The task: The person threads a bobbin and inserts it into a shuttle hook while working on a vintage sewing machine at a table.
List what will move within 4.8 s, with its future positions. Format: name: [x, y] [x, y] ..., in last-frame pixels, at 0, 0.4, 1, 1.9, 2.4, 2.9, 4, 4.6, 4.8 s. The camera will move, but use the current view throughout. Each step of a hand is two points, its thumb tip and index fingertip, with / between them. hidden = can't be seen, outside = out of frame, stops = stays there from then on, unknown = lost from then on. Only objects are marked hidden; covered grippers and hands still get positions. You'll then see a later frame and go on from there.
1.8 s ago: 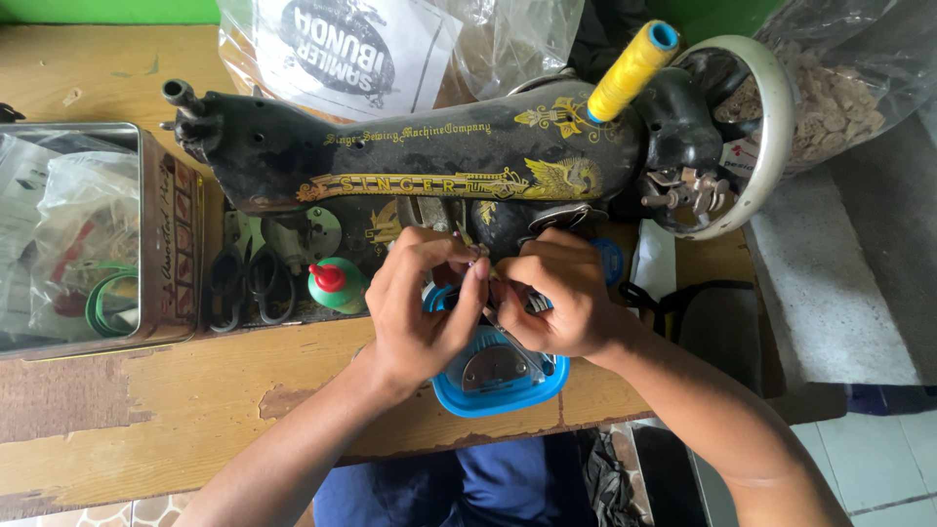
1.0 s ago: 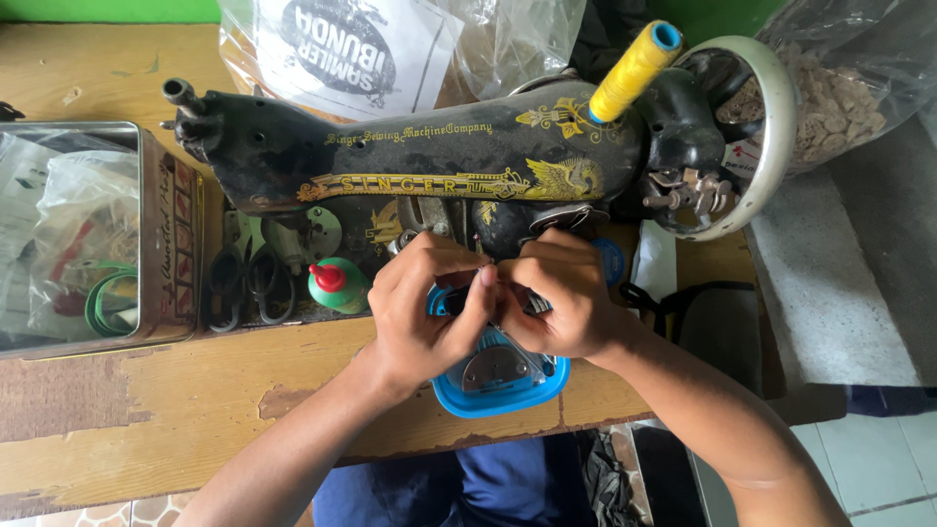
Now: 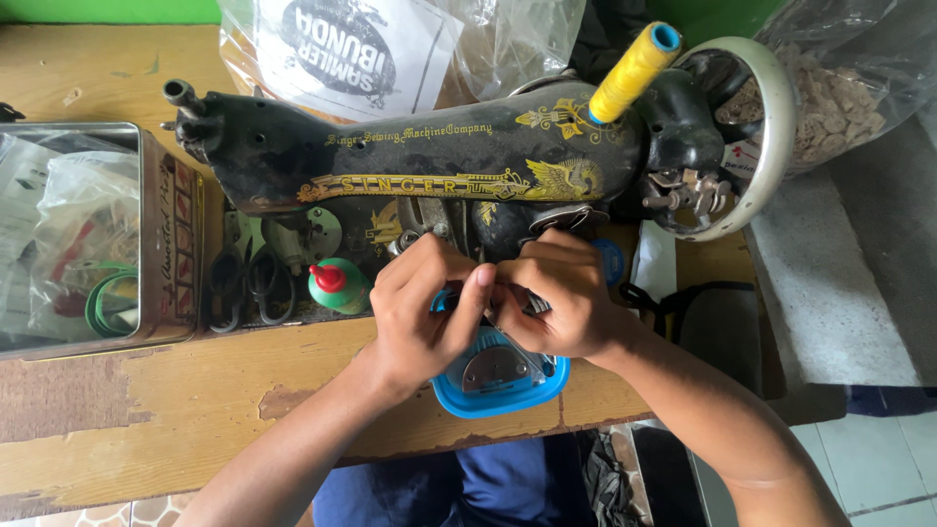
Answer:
left hand: [484, 263]/[475, 276] [481, 256]/[465, 245] [498, 267]/[479, 258] [505, 270]/[486, 260] [499, 266]/[487, 230] [507, 274]/[494, 249] stops
right hand: [490, 285]/[496, 279] [501, 280]/[499, 275] [496, 285]/[498, 278] [498, 284]/[503, 276] [510, 274]/[515, 258] [504, 285]/[515, 260] [500, 281]/[513, 268] stops

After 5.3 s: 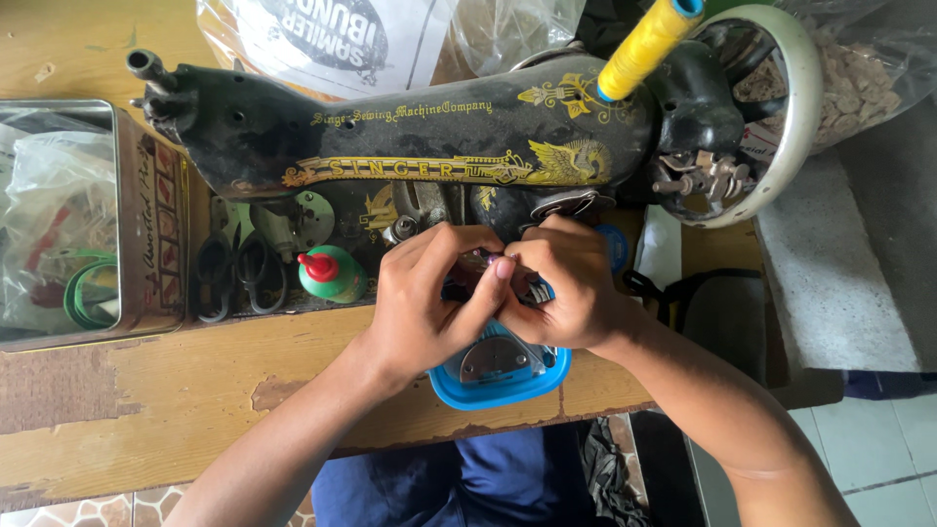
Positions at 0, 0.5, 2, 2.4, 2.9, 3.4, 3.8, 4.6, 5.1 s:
beaded brooch pin with gold ornament: [489, 256] [489, 255] [492, 258] [496, 251] [495, 238] [499, 242] [502, 246] [510, 230] [511, 230]
left hand: [507, 265]/[490, 241] [505, 264]/[489, 243] [508, 261]/[491, 241] [510, 263]/[477, 231] [509, 262]/[480, 221] [512, 269]/[483, 218] [508, 270]/[489, 224] [508, 264]/[496, 198] [503, 259]/[497, 208]
right hand: [492, 268]/[507, 263] [494, 267]/[508, 260] [499, 270]/[510, 261] [505, 266]/[510, 245] [501, 267]/[516, 229] [505, 273]/[525, 236] [513, 269]/[525, 237] [515, 266]/[533, 225] [512, 264]/[532, 223]

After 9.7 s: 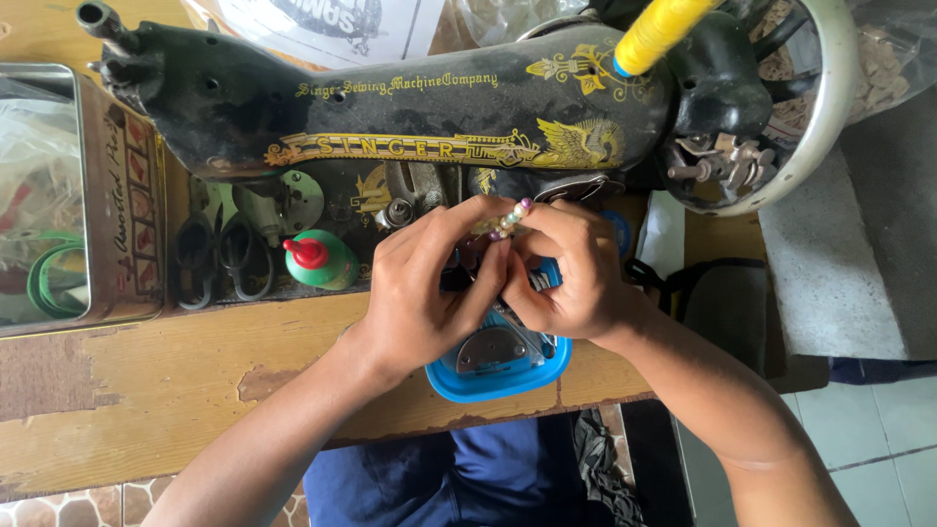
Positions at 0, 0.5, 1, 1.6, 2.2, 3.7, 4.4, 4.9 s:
beaded brooch pin with gold ornament: [504, 222] [504, 223] [503, 222] [504, 223] [499, 238] [505, 254] [471, 273] hidden
left hand: [502, 245]/[496, 200] [502, 246]/[495, 199] [502, 245]/[493, 198] [505, 249]/[493, 202] [508, 254]/[491, 226] [502, 255]/[484, 255] [412, 192]/[426, 243] [449, 196]/[446, 235]
right hand: [501, 248]/[525, 209] [502, 249]/[522, 206] [501, 250]/[524, 206] [501, 250]/[525, 208] [505, 255]/[517, 226] [531, 257]/[534, 254] [487, 274]/[487, 252] [476, 296]/[476, 289]

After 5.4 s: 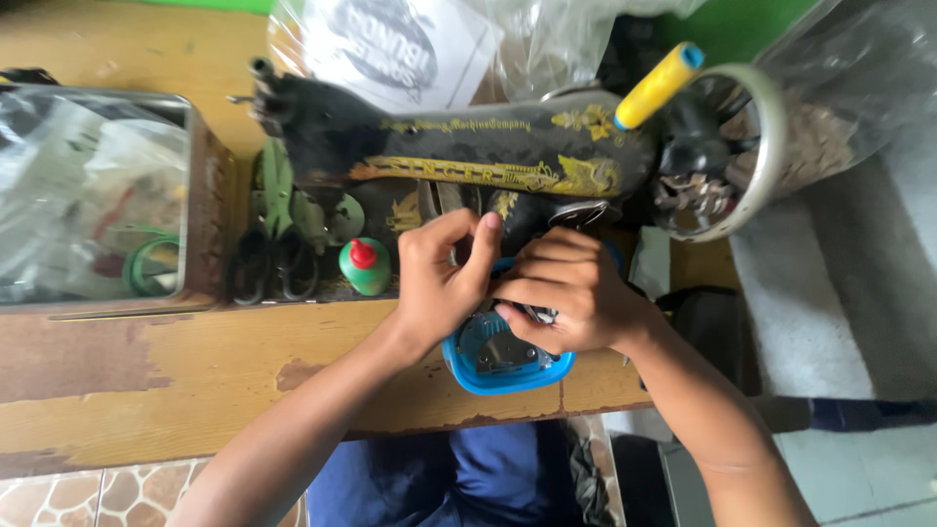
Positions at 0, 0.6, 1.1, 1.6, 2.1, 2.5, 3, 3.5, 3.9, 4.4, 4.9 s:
small round metal disc: hidden [352, 393] [364, 409] [353, 390] [242, 399] [223, 395] [221, 364] [243, 348] [244, 347] [239, 347] [236, 339]
left hand: [493, 216]/[481, 248] [394, 357]/[383, 374] [318, 394]/[295, 366] [278, 397]/[259, 386] [264, 405]/[237, 372] [240, 381]/[230, 371] [266, 383]/[223, 334] [280, 372]/[237, 325] [277, 368]/[241, 324] [268, 361]/[242, 327] [264, 364]/[223, 316]
right hand: [505, 302]/[502, 294] [483, 438]/[472, 432] [376, 408]/[373, 368] [371, 367]/[381, 360] [306, 355]/[296, 344] [284, 366]/[282, 353] [290, 344]/[290, 362] [306, 325]/[309, 350] [296, 336]/[292, 352] [297, 327]/[284, 342] [300, 322]/[290, 348]

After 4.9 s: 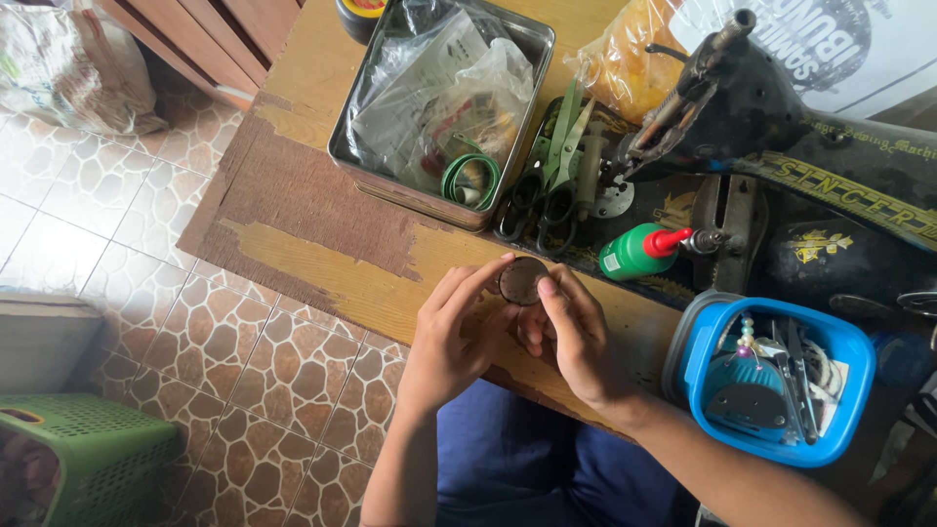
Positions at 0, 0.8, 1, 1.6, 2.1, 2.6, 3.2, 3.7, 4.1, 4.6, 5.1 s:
small round metal disc: [523, 281] [507, 297] [511, 309] [521, 301] [507, 286] [500, 293] [521, 300] [520, 309] [513, 306] [493, 299] [489, 295]
left hand: [510, 311]/[507, 252] [521, 329]/[509, 266] [525, 342]/[508, 279] [523, 333]/[512, 282] [497, 302]/[493, 289] [490, 298]/[494, 282] [507, 315]/[500, 281] [521, 344]/[517, 276] [520, 338]/[508, 277] [501, 324]/[485, 265] [499, 319]/[476, 270]
right hand: [550, 285]/[524, 304] [536, 309]/[520, 329] [533, 313]/[511, 315] [537, 304]/[523, 311] [518, 318]/[512, 313] [508, 324]/[522, 282] [524, 313]/[527, 315] [529, 311]/[524, 318] [525, 321]/[518, 308] [530, 310]/[520, 289] [525, 310]/[504, 320]

